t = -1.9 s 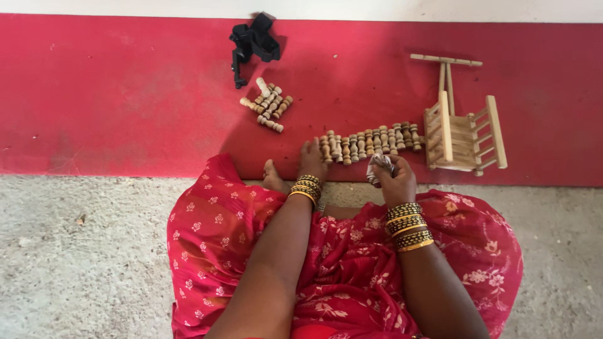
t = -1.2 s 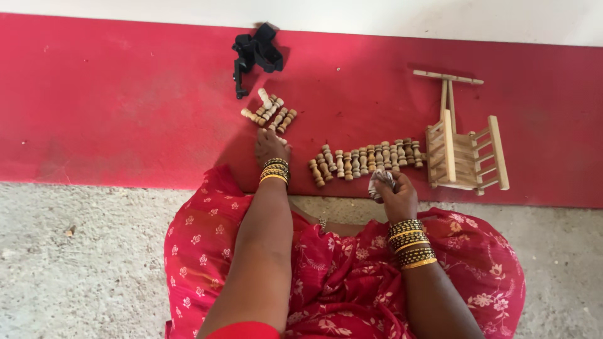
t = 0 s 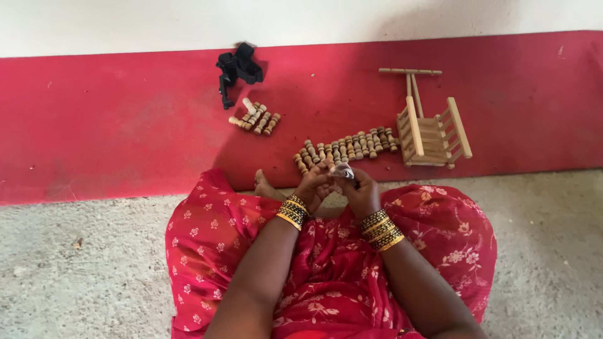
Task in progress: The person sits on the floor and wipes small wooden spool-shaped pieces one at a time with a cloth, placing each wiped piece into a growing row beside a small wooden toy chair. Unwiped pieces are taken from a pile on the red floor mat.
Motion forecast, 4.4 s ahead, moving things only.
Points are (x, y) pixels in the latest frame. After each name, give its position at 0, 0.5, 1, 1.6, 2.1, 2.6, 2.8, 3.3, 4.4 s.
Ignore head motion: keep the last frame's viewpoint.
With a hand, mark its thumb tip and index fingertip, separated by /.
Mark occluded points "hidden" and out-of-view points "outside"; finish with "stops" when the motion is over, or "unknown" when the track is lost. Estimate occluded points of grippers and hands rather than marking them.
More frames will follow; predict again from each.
small patterned cloth: (344, 171) (358, 166) (352, 178) (358, 174) (359, 178) (356, 180) (355, 180) (356, 181) (363, 175)
wooden spool-shaped piece: (334, 169) (345, 180) (344, 177) (345, 175) (348, 172) hidden hidden hidden hidden
wooden spool-shaped piece: (271, 124) (271, 124) (271, 124) (271, 124) (271, 124) (271, 124) (271, 124) (271, 124) (315, 142)
left hand: (332, 176)/(333, 160) (341, 189)/(343, 162) (352, 201)/(340, 157) (349, 189)/(334, 156) (343, 171)/(347, 163) (315, 186)/(296, 154) (312, 181)/(294, 152) (291, 163)/(273, 143) (314, 155)/(325, 148)
right hand: (346, 173)/(346, 170) (352, 169)/(353, 163) (350, 182)/(351, 175) (353, 181)/(355, 174) (349, 180)/(356, 174) (350, 185)/(355, 177) (350, 185)/(356, 178) (350, 185)/(355, 179) (356, 179)/(360, 174)

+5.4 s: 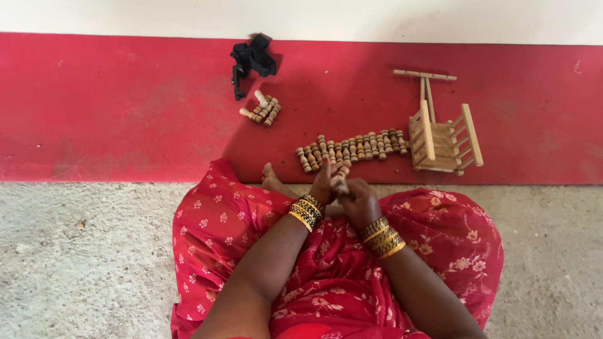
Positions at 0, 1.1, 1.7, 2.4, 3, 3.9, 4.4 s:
small patterned cloth: (340, 186) (343, 183) (359, 171) (359, 172) (369, 177) (369, 188) (372, 177)
wooden spool-shaped piece: (342, 172) (346, 177) (350, 176) (345, 188) (311, 155) (318, 151) (318, 151)
wooden spool-shaped piece: (272, 115) (272, 115) (272, 115) (272, 115) (272, 115) (279, 124) (331, 155)
left hand: (323, 152)/(351, 162) (330, 158)/(358, 176) (349, 168)/(360, 173) (346, 171)/(352, 182) (303, 156)/(294, 144) (283, 141)/(275, 129) (335, 159)/(331, 165)
right hand: (342, 188)/(340, 188) (345, 184)/(343, 181) (354, 177)/(354, 178) (354, 178)/(356, 176) (362, 175)/(362, 172) (363, 187)/(361, 185) (365, 175)/(365, 173)

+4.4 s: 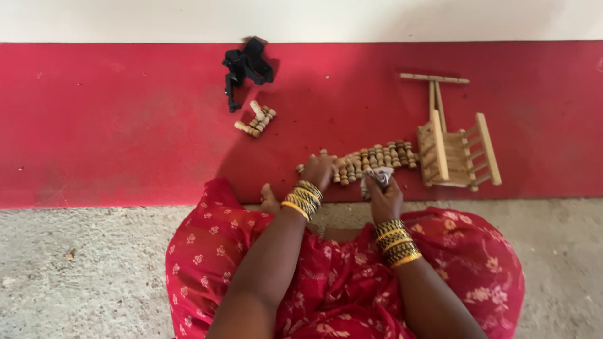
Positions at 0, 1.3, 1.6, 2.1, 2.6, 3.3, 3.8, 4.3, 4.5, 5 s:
small patterned cloth: (376, 179) (357, 176) (365, 172) (362, 173) (356, 177) (354, 181) (376, 170) (395, 169) (362, 179) (382, 166)
wooden spool-shaped piece: (334, 163) (347, 183) (350, 188) (348, 187) hidden hidden (353, 192) (357, 188) (359, 189) (365, 192)
left hand: (337, 160)/(333, 165) (343, 163)/(365, 176) (340, 165)/(363, 174) (338, 168)/(359, 178) (341, 169)/(361, 166) (337, 172)/(355, 165) (334, 171)/(355, 171) (357, 194)/(349, 165) (354, 188)/(346, 156) (357, 193)/(354, 161)
right hand: (368, 178)/(369, 175) (355, 180)/(357, 176) (358, 178)/(359, 179) (356, 178)/(358, 177) (354, 179)/(361, 178) (361, 181)/(364, 185) (369, 173)/(377, 177) (384, 166)/(387, 167) (366, 176)/(365, 173) (370, 173)/(376, 178)

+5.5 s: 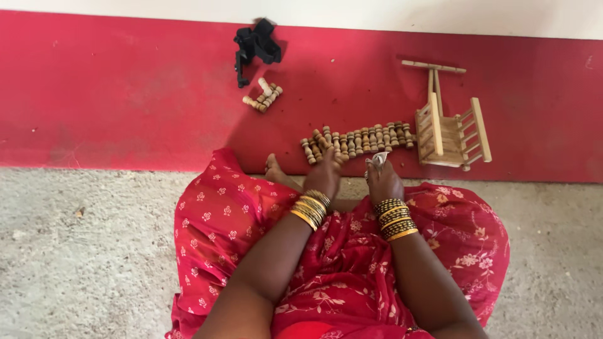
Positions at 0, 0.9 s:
small patterned cloth: (378, 161) (365, 172)
left hand: (333, 169)/(331, 152) (268, 124)/(255, 105)
right hand: (372, 161)/(380, 167) (359, 174)/(360, 174)

